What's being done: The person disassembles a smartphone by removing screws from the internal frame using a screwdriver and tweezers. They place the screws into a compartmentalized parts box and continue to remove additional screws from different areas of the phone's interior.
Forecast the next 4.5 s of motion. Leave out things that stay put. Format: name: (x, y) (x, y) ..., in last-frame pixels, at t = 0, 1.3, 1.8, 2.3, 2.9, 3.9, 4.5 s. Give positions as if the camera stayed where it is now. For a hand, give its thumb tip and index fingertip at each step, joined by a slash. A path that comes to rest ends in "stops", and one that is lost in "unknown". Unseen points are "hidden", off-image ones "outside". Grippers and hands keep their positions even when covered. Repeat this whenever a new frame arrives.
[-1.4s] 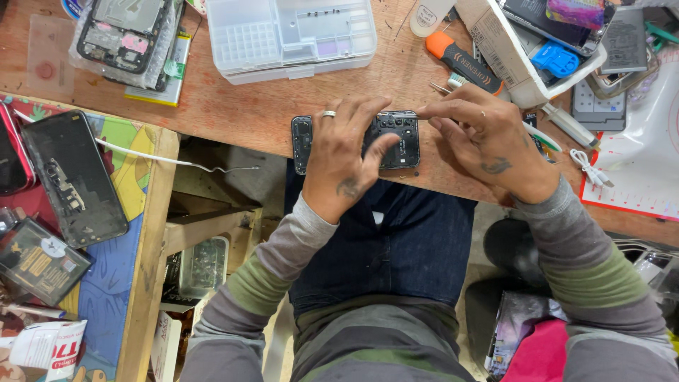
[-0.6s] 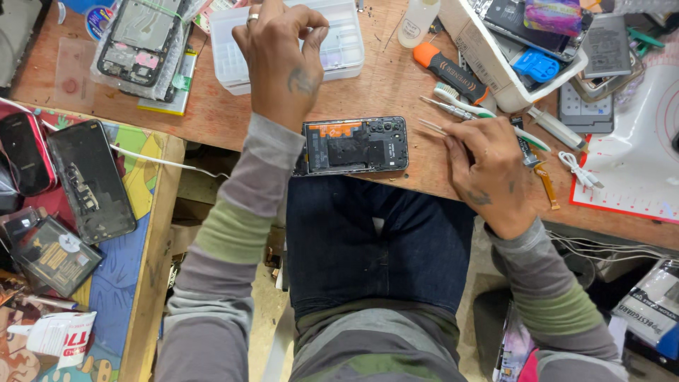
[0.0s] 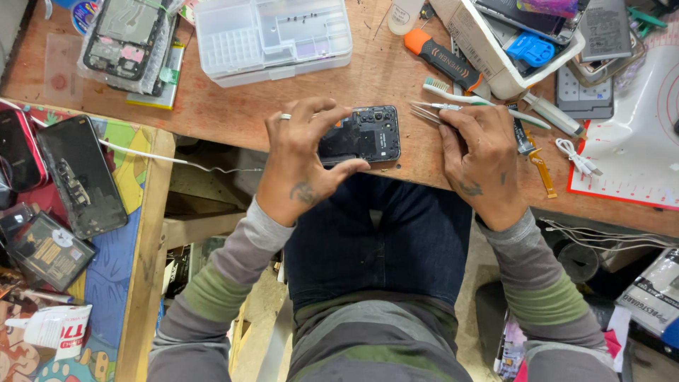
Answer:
metal tweezers: (433, 118) (457, 127) stops
right hand: (444, 126)/(446, 113) (372, 161)/(392, 129) (369, 164)/(380, 146) (362, 169)/(372, 133) (366, 165)/(367, 145) unknown

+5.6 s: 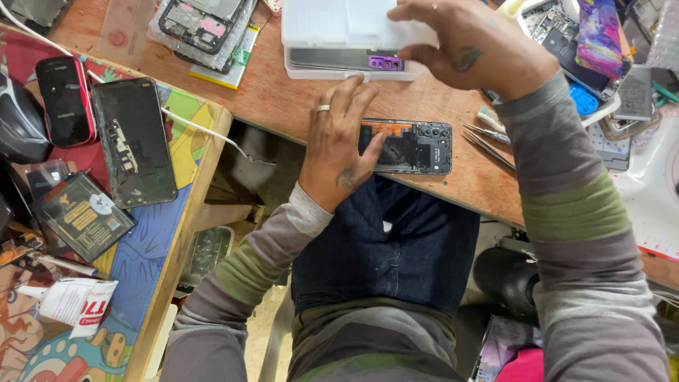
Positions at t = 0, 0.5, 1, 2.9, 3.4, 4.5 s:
opened black smartphone with orange battery tab: (393, 146) (393, 146) (393, 146) (393, 146) (394, 148) (422, 161)
black inner motherboard cover plate: (431, 147) (431, 147) (431, 147) (431, 147) (431, 147) (454, 125)

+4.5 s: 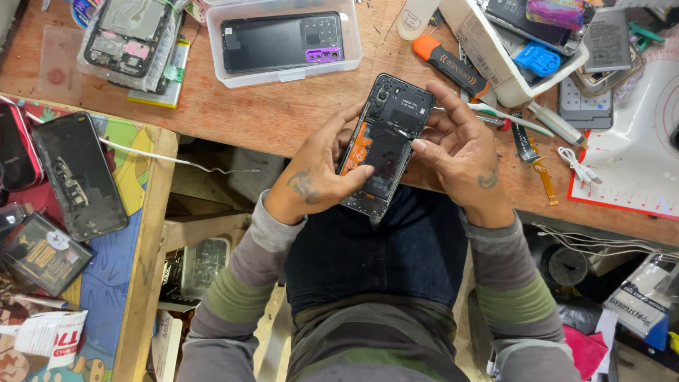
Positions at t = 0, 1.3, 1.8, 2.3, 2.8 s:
black inner motherboard cover plate: (400, 106) (397, 115) (394, 118) (384, 120) (410, 116)
left hand: (372, 171)/(371, 101) (379, 153)/(375, 123) (380, 156)/(375, 129) stops
right hand: (415, 145)/(429, 84) (399, 133)/(402, 101) (392, 137)/(389, 100) (392, 137)/(377, 104) (397, 126)/(394, 85)

